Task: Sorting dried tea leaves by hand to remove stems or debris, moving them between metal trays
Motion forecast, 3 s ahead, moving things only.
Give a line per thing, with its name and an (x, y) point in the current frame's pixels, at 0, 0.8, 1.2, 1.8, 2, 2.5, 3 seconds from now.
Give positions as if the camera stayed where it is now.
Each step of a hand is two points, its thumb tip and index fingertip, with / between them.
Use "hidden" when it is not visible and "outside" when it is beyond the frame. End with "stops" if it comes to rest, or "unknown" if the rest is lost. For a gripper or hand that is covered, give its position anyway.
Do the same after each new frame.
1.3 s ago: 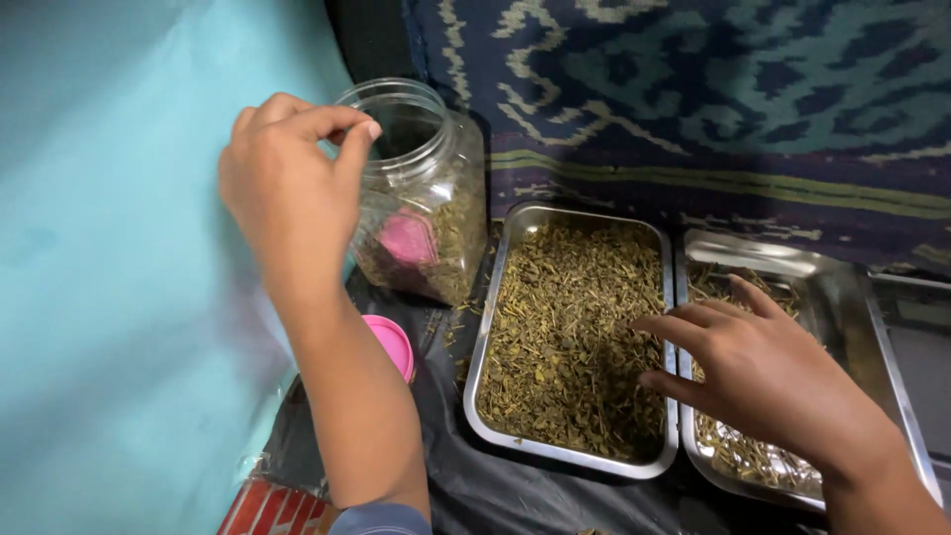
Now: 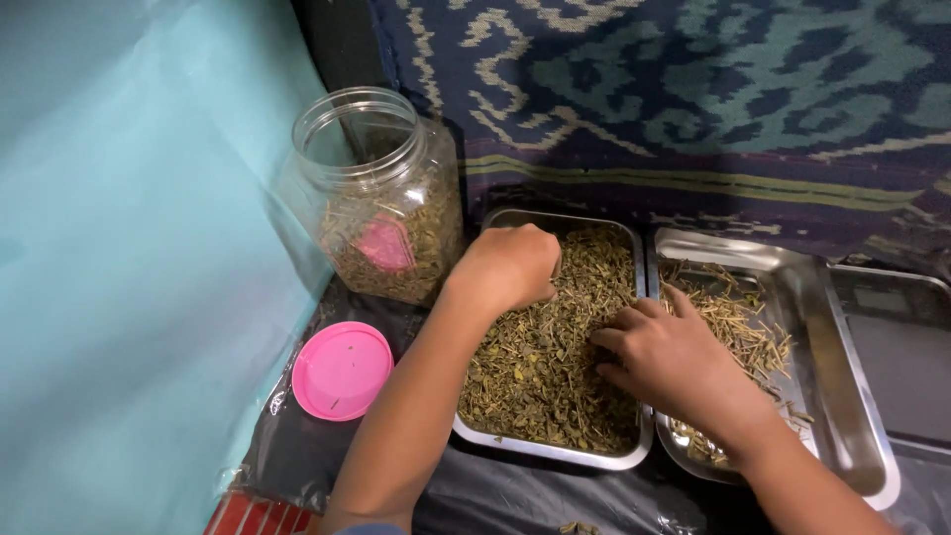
left hand: (548, 295)/(538, 278) (544, 278)/(541, 248) (543, 277)/(538, 245) (546, 274)/(543, 238) (548, 276)/(546, 236) (550, 274)/(549, 235) (556, 286)/(549, 274)
right hand: (598, 372)/(600, 340) (582, 365)/(574, 334) (581, 320)/(590, 300) (564, 351)/(559, 320) (575, 330)/(576, 300) (578, 362)/(580, 335) (585, 322)/(586, 302)

